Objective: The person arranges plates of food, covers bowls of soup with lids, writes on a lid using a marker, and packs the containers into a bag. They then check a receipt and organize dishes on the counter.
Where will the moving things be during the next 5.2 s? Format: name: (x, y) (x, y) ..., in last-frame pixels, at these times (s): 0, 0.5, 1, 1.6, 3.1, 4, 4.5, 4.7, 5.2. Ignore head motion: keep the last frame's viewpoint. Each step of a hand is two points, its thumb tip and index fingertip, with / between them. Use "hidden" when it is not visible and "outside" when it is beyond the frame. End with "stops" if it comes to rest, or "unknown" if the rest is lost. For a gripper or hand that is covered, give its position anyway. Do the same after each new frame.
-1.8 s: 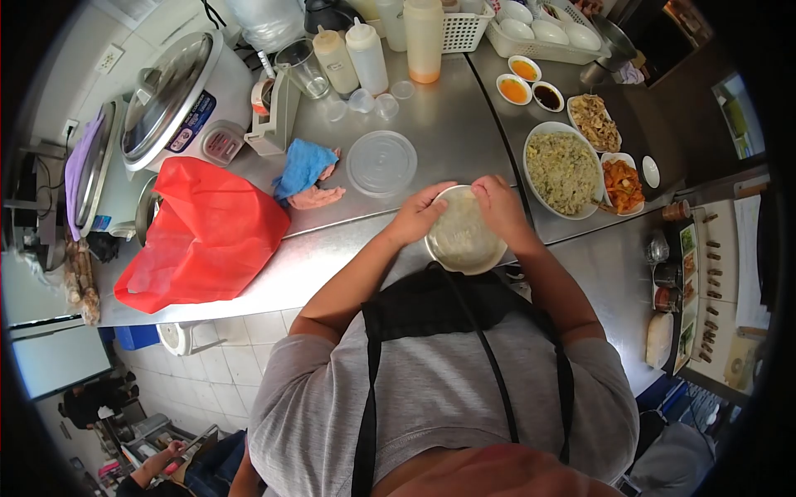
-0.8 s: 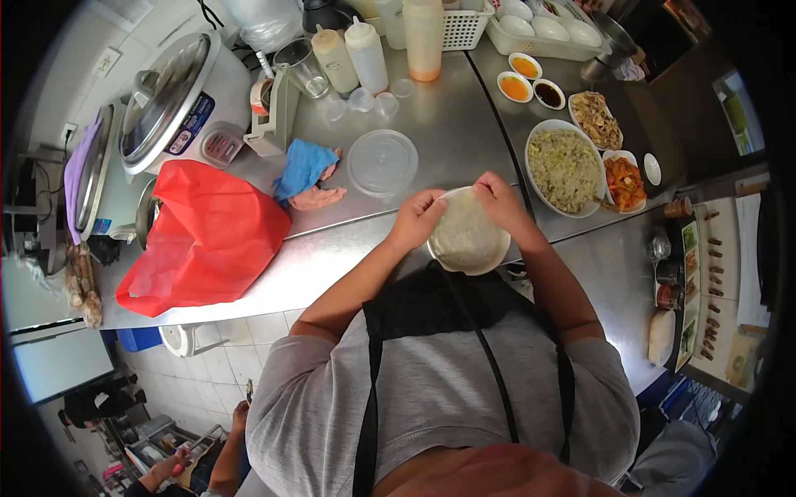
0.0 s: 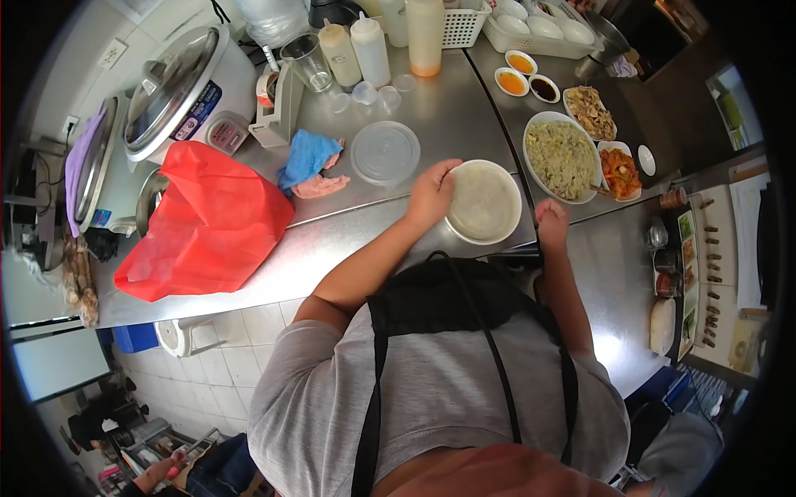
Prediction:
white lidded soup bowl: (483, 203) (452, 156) stops
left hand: (450, 175)/(456, 165) (398, 155)/(396, 141) (273, 131)/(246, 131) (296, 123)/(280, 126) (281, 131)/(297, 133) (359, 96)/(359, 105) (419, 134)/(415, 143) (416, 134)/(411, 139) (421, 142)/(425, 135)
right hand: (541, 208)/(536, 211) (488, 184)/(484, 174) (462, 209)/(462, 211) (439, 166)/(441, 163) (314, 220)/(325, 231) (460, 181)/(462, 199) (489, 182)/(489, 200) (488, 179)/(491, 197) (494, 186)/(487, 167)

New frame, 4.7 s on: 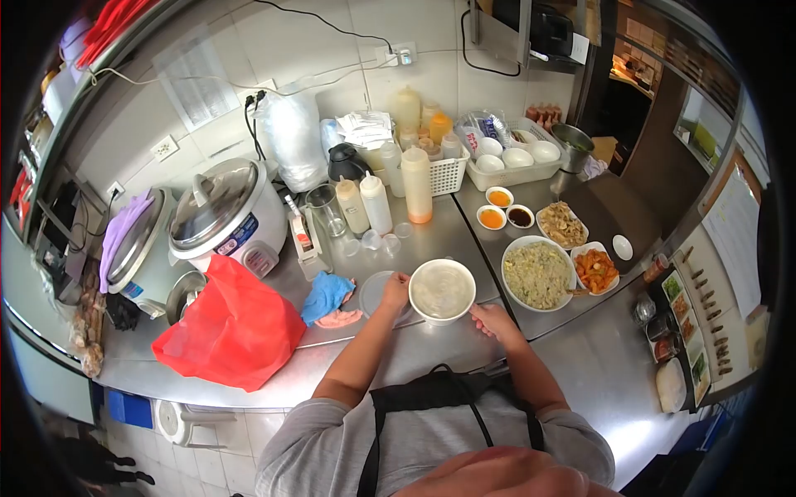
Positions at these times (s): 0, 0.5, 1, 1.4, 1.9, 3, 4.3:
white marker pen: (292, 206) (292, 206) (292, 206) (292, 206) (295, 199) (475, 289) (452, 275)
left hand: (412, 274)/(408, 278) (414, 280)/(419, 274) (411, 289)/(419, 289) (330, 218)/(327, 214) (304, 199)/(301, 201) (458, 323)/(457, 327) (436, 328)/(429, 311)
right hand: (471, 304)/(476, 319) (474, 309)/(470, 294) (425, 308)/(440, 279) (422, 317)/(422, 288) (418, 322)/(409, 295) (457, 294)/(454, 309) (431, 286)/(442, 283)

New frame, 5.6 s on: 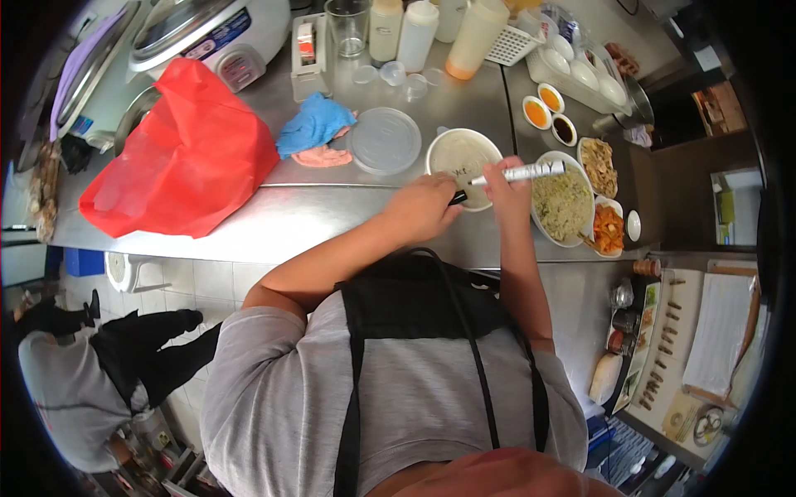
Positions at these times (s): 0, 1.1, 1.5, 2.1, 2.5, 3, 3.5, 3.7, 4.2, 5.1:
white lidded soup bowl: (463, 168) (463, 168) (463, 168) (454, 166) (201, 121) (129, 201) (121, 194) stops
red carrier bag: (182, 159) (182, 159) (182, 159) (182, 159) (194, 158) (187, 165) (205, 161) (207, 149) (203, 160) (202, 152)
white marker pen: (520, 173) outside (305, 5) stops
left hand: (456, 209)/(454, 188) outside/(334, 2) (317, 8)/(298, 9) (89, 176)/(63, 184) (110, 196)/(108, 188) (95, 229)/(97, 216) (85, 205)/(98, 180) (72, 212)/(84, 186) unknown
right hand: (486, 164)/(496, 169) (480, 127)/(491, 108) (501, 225)/(509, 222) (482, 190)/(484, 169) (276, 127)/(285, 64) (161, 167)/(155, 159) (172, 106)/(172, 76) (204, 56)/(203, 49) unknown

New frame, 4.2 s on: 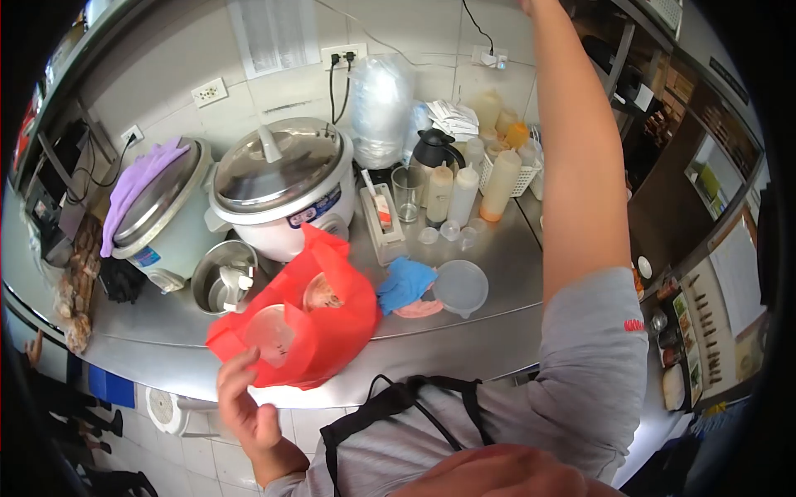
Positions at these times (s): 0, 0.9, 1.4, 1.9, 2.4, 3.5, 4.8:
red carrier bag: (302, 318) (309, 311) (310, 318) (318, 313) (315, 323) (587, 226) (645, 218)
printed paper receipt: hidden (241, 350) (335, 297) (321, 301) hidden hidden hidden

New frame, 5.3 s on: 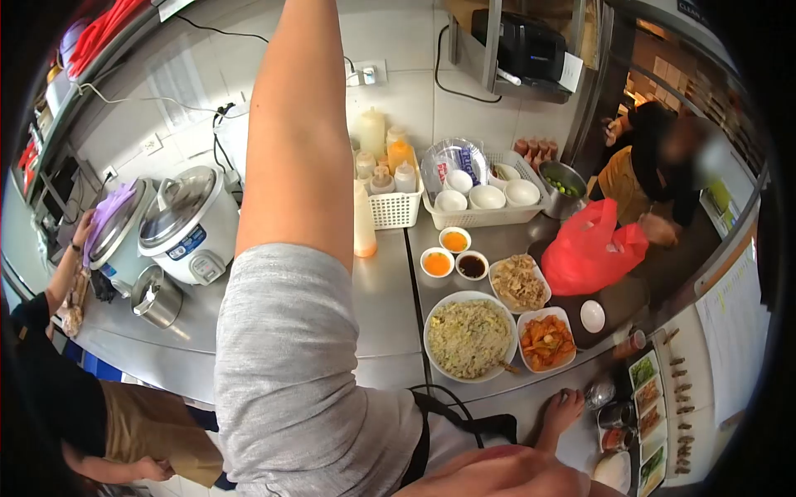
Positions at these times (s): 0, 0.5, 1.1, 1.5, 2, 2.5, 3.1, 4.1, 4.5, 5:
printed order ticket: hidden (394, 163) (371, 325) (361, 323) stops

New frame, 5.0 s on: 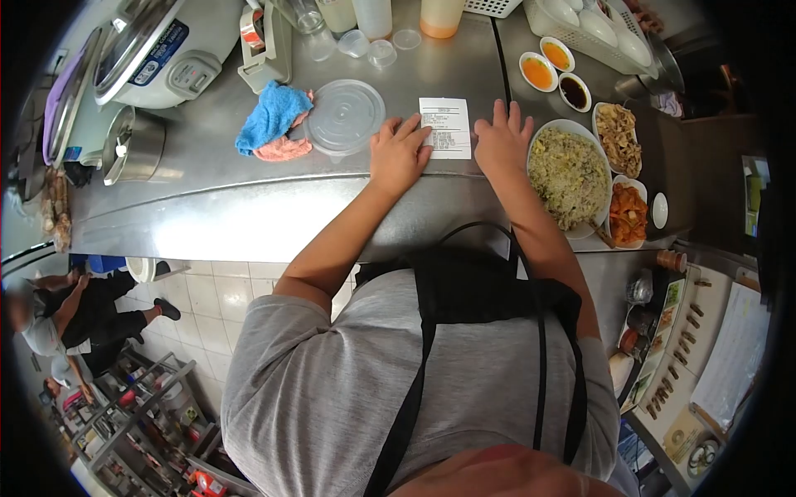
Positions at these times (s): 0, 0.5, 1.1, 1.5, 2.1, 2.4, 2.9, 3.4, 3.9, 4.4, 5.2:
printed order ticket: (444, 128) (444, 128) (481, 6) hidden hidden hidden hidden hidden hidden hidden hidden
blue cloth: (272, 117) (272, 117) (272, 117) (272, 117) (272, 117) (272, 117) (261, 121) (225, 133) (223, 121) (231, 118) (231, 118)
pink cloth: (282, 149) (282, 149) (282, 149) (282, 149) (282, 149) (282, 149) (299, 143) (245, 105) (243, 96) (252, 132) (252, 132)
left hand: (428, 149)/(428, 129) (430, 145)/(412, 114) outside unknown
right hand: (485, 134)/(480, 127) (470, 156)/(462, 139) (471, 183)/(467, 161) (479, 187)/(476, 161) (489, 186)/(483, 170) (487, 185)/(480, 168) (482, 185)/(477, 167) (482, 184)/(476, 167) (483, 187)/(477, 167) (466, 184)/(476, 166) (460, 185)/(472, 167)

